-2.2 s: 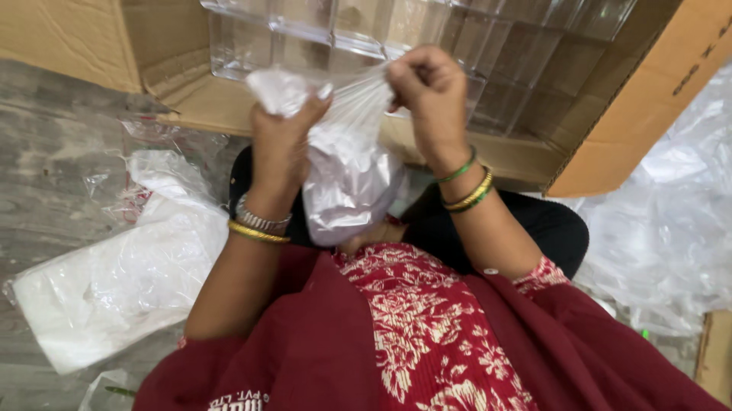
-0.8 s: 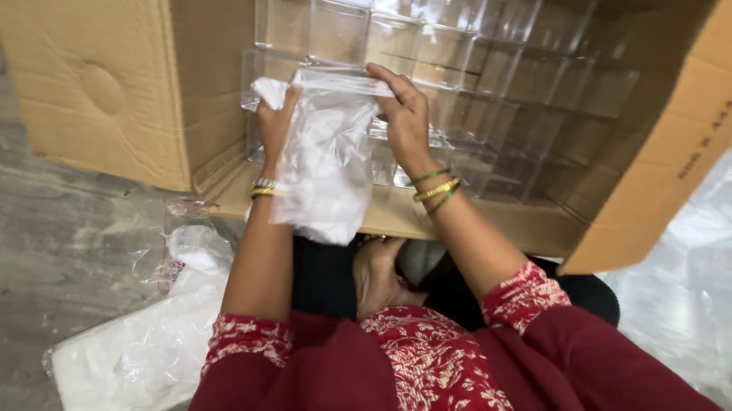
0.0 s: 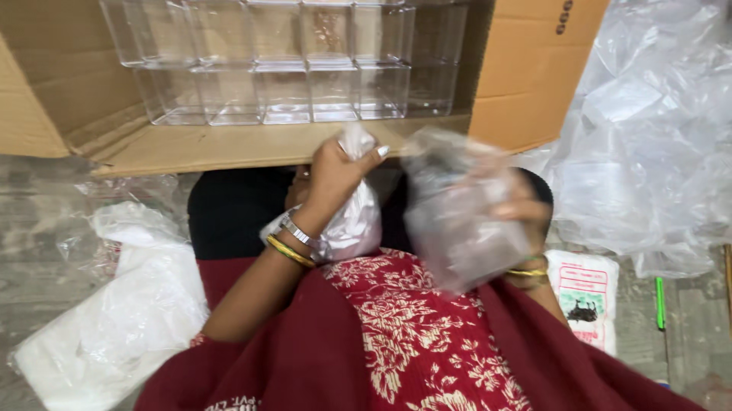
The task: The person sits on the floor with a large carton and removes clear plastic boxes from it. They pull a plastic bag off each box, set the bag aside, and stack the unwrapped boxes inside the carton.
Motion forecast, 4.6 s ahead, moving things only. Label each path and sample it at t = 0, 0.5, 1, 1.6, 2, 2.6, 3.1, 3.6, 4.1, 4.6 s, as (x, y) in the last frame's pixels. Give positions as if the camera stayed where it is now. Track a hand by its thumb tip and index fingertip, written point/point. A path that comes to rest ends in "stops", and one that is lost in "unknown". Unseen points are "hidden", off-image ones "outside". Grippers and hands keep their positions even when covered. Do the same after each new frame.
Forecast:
bunch of thin plastic bags: (352, 211) (375, 172) (367, 173) (317, 193) (276, 192) (227, 171) (219, 166) (230, 175) (293, 240) (338, 225)
clear plastic box: hidden hidden hidden hidden hidden (161, 34) (177, 32) (248, 82) (369, 185) (452, 270)
thin clear plastic bag: hidden hidden hidden (322, 127) (291, 136) (238, 94) (221, 87) (261, 105) (366, 204) (443, 253)
left hand: (381, 152)/(371, 147) (353, 102)/(369, 94) (372, 128)/(362, 98) (303, 136)/(283, 101) (246, 127)/(227, 116) (178, 76)/(181, 78) (166, 46)/(144, 36) (201, 93)/(194, 76) (331, 165)/(345, 149) (434, 160)/(416, 168)
right hand: (494, 195)/(481, 176) (648, 184)/(690, 194) (649, 138)/(690, 135) (342, 124)/(343, 81) (305, 82)/(304, 76) outside (212, 35)/(185, 4) (295, 52)/(292, 39) (421, 149)/(414, 138) (453, 229)/(439, 219)

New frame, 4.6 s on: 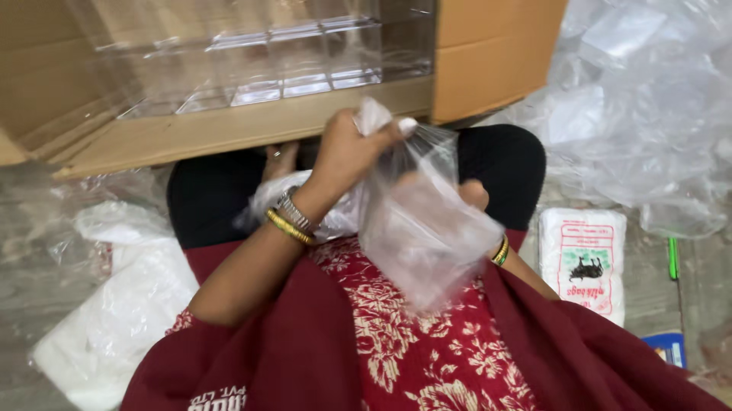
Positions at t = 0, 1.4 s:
bunch of thin plastic bags: (315, 205) (260, 138)
large cardboard carton: (263, 57) outside
left hand: (405, 127)/(388, 138) (371, 130)/(359, 124)
right hand: (432, 197)/(418, 189) (560, 51)/(550, 43)

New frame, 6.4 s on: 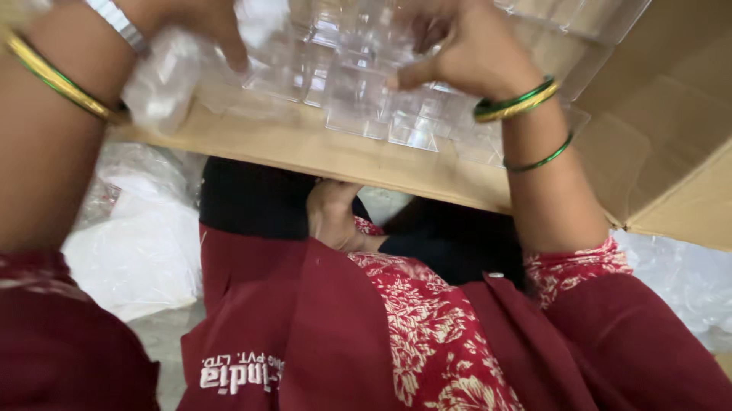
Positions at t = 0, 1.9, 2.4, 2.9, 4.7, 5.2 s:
bunch of thin plastic bags: (177, 71) hidden (145, 84) (123, 77) hidden hidden
clear plastic box: (360, 97) (361, 142) (389, 133) (374, 119) (342, 133) (342, 133)
clear plastic box: hidden hidden (236, 77) (275, 76) hidden hidden

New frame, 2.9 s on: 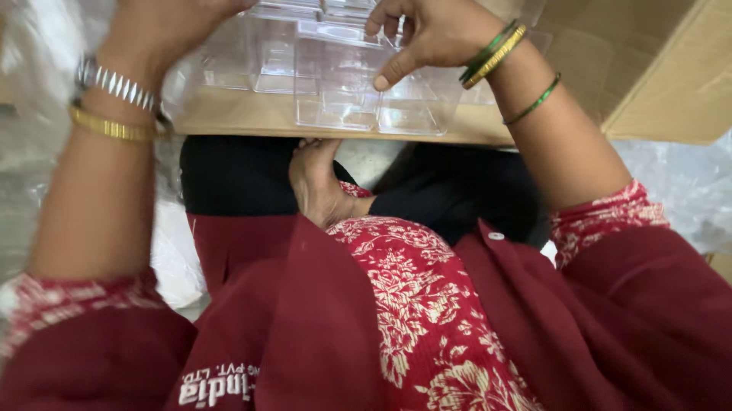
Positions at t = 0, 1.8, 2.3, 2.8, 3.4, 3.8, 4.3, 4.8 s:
bunch of thin plastic bags: (57, 80) hidden hidden hidden (40, 109) (393, 189) (392, 183) (386, 193)
clear plastic box: (337, 86) (291, 81) (291, 81) (291, 81) (291, 81) hidden hidden hidden
clear plastic box: hidden hidden hidden (524, 94) (438, 74) (454, 80) stops

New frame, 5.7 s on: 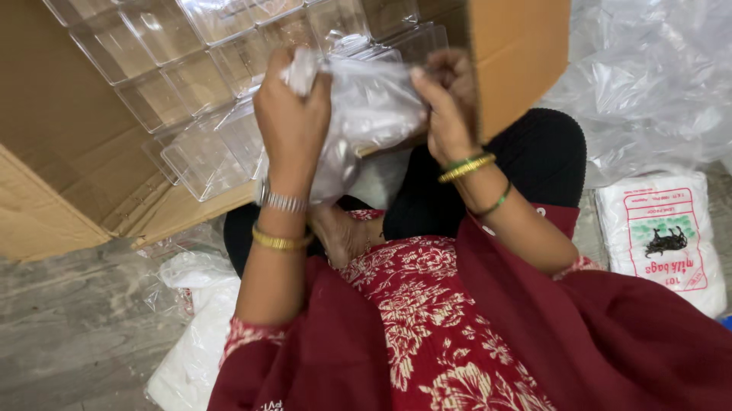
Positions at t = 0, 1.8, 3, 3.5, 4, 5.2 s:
bunch of thin plastic bags: (326, 154) (365, 201) (368, 216) (363, 180) (365, 192) (332, 245)
clear plastic box: hidden hidden (392, 84) (384, 97) (402, 128) (407, 236)
thin clear plastic bag: hidden hidden (376, 176) (404, 138) (405, 172) (399, 211)
left hand: (324, 82)/(309, 78) (344, 151)/(341, 123) (315, 148)/(321, 150) (344, 99)/(325, 96) (351, 116)/(356, 116) (406, 240)/(357, 179)

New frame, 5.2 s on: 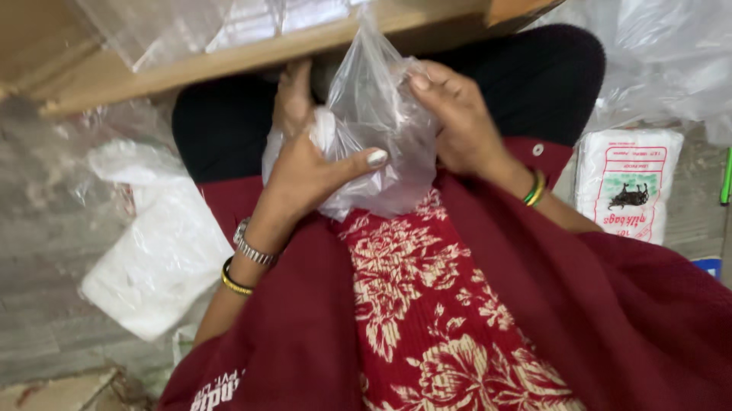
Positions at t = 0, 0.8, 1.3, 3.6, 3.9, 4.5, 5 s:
bunch of thin plastic bags: (297, 154) (303, 133) (305, 132) (331, 95) (304, 105) (280, 114) (307, 91)
clear plastic box: (383, 154) (369, 138) (369, 142) hidden hidden hidden hidden
thin clear plastic bag: hidden hidden hidden hidden (308, 37) (296, 80) (331, 33)
left hand: (381, 158)/(334, 77) (358, 141)/(331, 78) (351, 146)/(346, 94) (312, 45)/(297, 24) (267, 41)/(251, 20) (233, 40)/(232, 37) outside
right hand: (418, 88)/(395, 73) (384, 143)/(370, 69) (385, 154)/(372, 78) outside (303, 37)/(305, 23) (320, 12)/(314, 8) outside

